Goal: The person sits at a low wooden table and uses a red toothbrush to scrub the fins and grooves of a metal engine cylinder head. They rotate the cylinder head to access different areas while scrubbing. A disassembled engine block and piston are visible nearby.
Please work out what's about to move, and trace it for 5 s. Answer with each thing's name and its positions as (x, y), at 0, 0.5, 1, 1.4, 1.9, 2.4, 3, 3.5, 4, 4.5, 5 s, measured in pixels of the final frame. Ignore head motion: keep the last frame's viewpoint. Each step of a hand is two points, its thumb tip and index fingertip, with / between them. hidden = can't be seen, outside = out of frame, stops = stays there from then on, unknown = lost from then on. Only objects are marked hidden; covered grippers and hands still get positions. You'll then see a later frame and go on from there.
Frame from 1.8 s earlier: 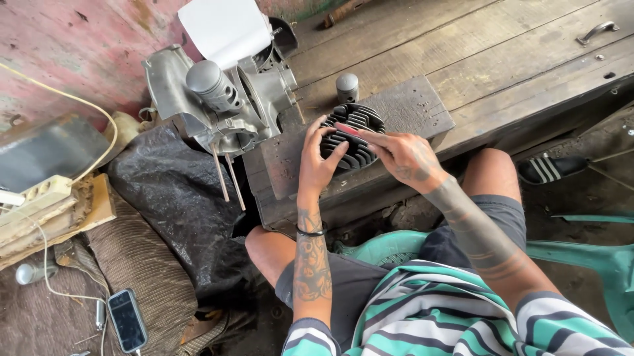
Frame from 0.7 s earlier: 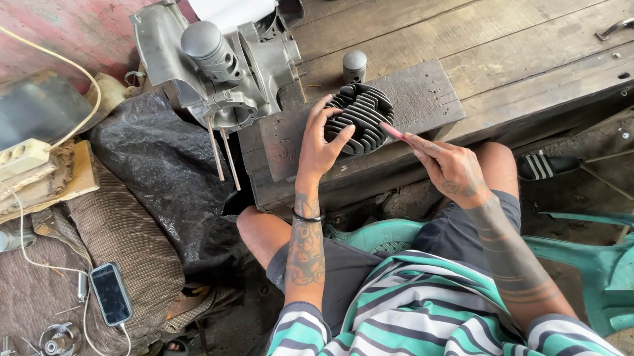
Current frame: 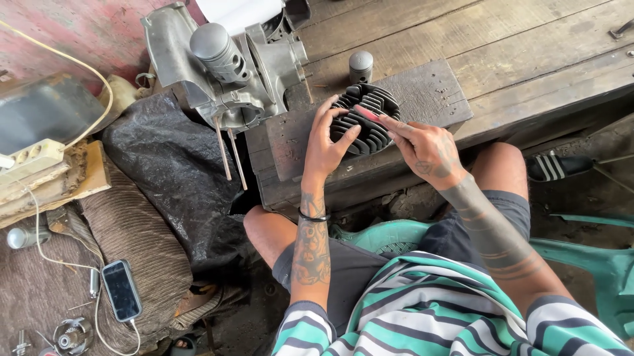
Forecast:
red toothbrush: (369, 116) (381, 120) (374, 116) (378, 121) (369, 116) (391, 130) (363, 110) (412, 134) (361, 108) (394, 125) (369, 109)
right hand: (393, 133)/(381, 117) (407, 139)/(395, 122) (397, 134)/(386, 119) (404, 142)/(390, 123) (394, 133)/(377, 116) (412, 148)/(402, 132) (388, 126)/(376, 110) (440, 150)/(425, 132) (389, 124)/(375, 109) (421, 142)/(408, 123) (397, 129)/(383, 112)

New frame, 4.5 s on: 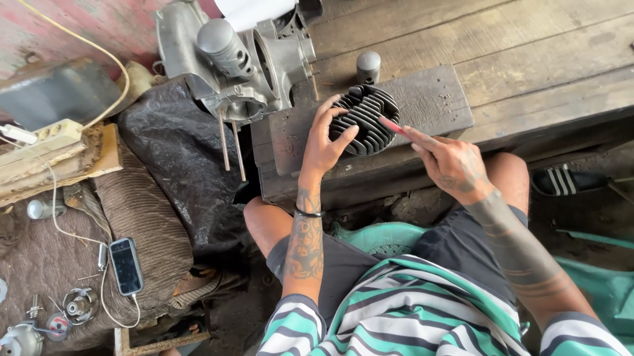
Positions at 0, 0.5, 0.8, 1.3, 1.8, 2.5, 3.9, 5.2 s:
red toothbrush: (392, 127) (369, 110) (404, 135) (357, 103) (408, 134) (391, 119) (415, 130) (403, 161)
finned metal cylinder head: (364, 120) (364, 121) (365, 120) (365, 122) (363, 120) (361, 114) (358, 127) (358, 135)
left hand: (358, 128)/(349, 113) (358, 128)/(350, 114) (358, 129)/(350, 112) (359, 129)/(351, 112) (360, 130)/(350, 113) (354, 125)/(346, 112) (339, 127)/(334, 122) (340, 127)/(333, 106)
right hand: (418, 146)/(406, 126) (395, 131)/(383, 114) (427, 154)/(418, 139) (380, 121)/(370, 107) (427, 152)/(418, 135) (409, 142)/(401, 126) (427, 148)/(425, 134) (410, 172)/(394, 177)

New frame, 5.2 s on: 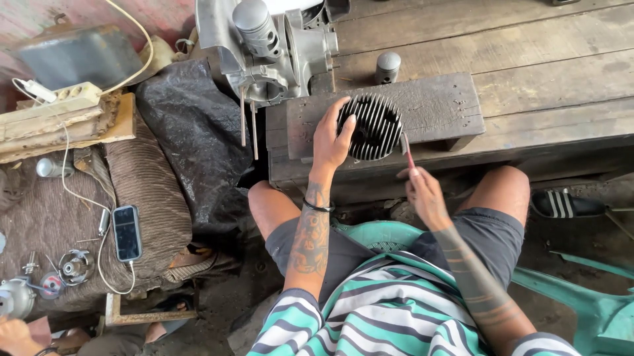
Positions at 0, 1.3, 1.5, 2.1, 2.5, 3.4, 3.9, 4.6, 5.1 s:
red toothbrush: (409, 158) (393, 172) (397, 172) (403, 166) (407, 168) (393, 174) (397, 184) (390, 175) (409, 165)
left hand: (353, 116)/(348, 97) (366, 157)/(339, 131) (365, 160)/(340, 135) (365, 159)/(341, 135) (372, 170)/(348, 142) (367, 165)/(362, 147) stops
right hand: (414, 170)/(398, 173) (403, 186)/(396, 197) (404, 187)/(397, 202) (410, 180)/(410, 200) (410, 183)/(407, 202) (401, 186)/(406, 208) (404, 199)/(413, 220) (399, 194)/(394, 182) (415, 182)/(403, 169)

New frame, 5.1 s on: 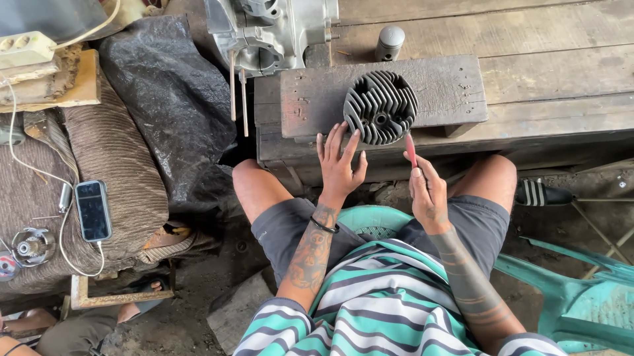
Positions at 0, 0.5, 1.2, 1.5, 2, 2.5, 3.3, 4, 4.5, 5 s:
red toothbrush: (411, 150) (386, 133) (384, 131) (390, 149) (396, 150) (393, 152) (400, 161) (397, 156) (396, 156) (403, 142)
right hand: (417, 169)/(405, 154) (391, 158)/(388, 127) (392, 157)/(384, 127) (396, 175)/(391, 144) (397, 174)/(398, 145) (395, 174)/(394, 148) (401, 183)/(403, 159) (396, 178)/(398, 153) (398, 178)/(400, 154) (403, 165)/(404, 140)

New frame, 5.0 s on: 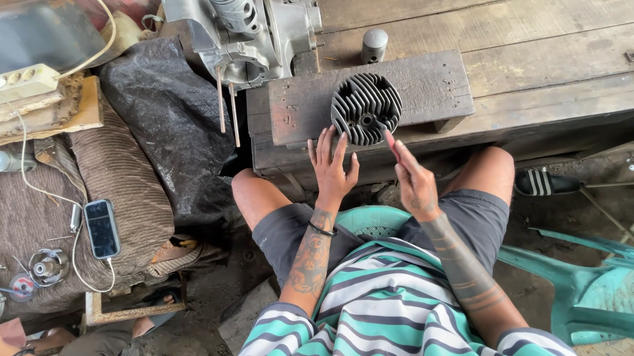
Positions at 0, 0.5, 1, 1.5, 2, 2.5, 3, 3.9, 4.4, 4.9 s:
red toothbrush: (390, 140) (401, 138) (399, 145) (404, 127) (415, 138) (402, 144) (407, 146) (373, 158) (385, 156) (388, 158)
right hand: (393, 163)/(392, 138) (404, 154)/(402, 134) (403, 159)/(392, 158) (412, 142)/(395, 150) (419, 150)/(405, 170) (412, 155)/(404, 174) (417, 145)/(410, 163) (388, 165)/(385, 178) (391, 165)/(384, 180) (398, 167)/(393, 183)

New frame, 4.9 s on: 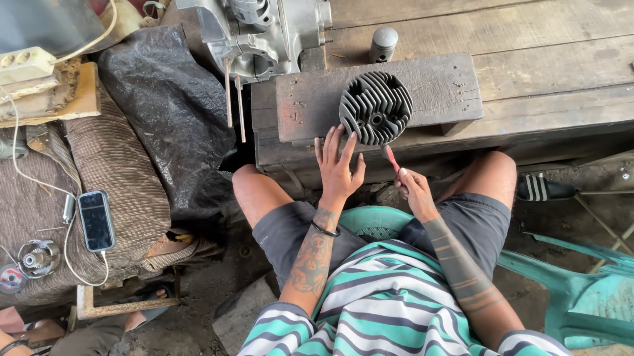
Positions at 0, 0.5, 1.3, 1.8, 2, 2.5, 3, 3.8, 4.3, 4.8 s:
red toothbrush: (392, 160) (397, 153) (395, 164) (387, 160) (388, 161) (396, 158) (424, 149) (423, 125) (412, 144) (428, 146)
right hand: (402, 169)/(396, 185) (406, 163)/(399, 179) (406, 169)/(405, 187) (395, 168)/(388, 183) (398, 170)/(393, 183) (404, 166)/(400, 181) (434, 160)/(429, 177) (443, 136)/(435, 152) (435, 158)/(428, 170) (445, 160)/(436, 171)

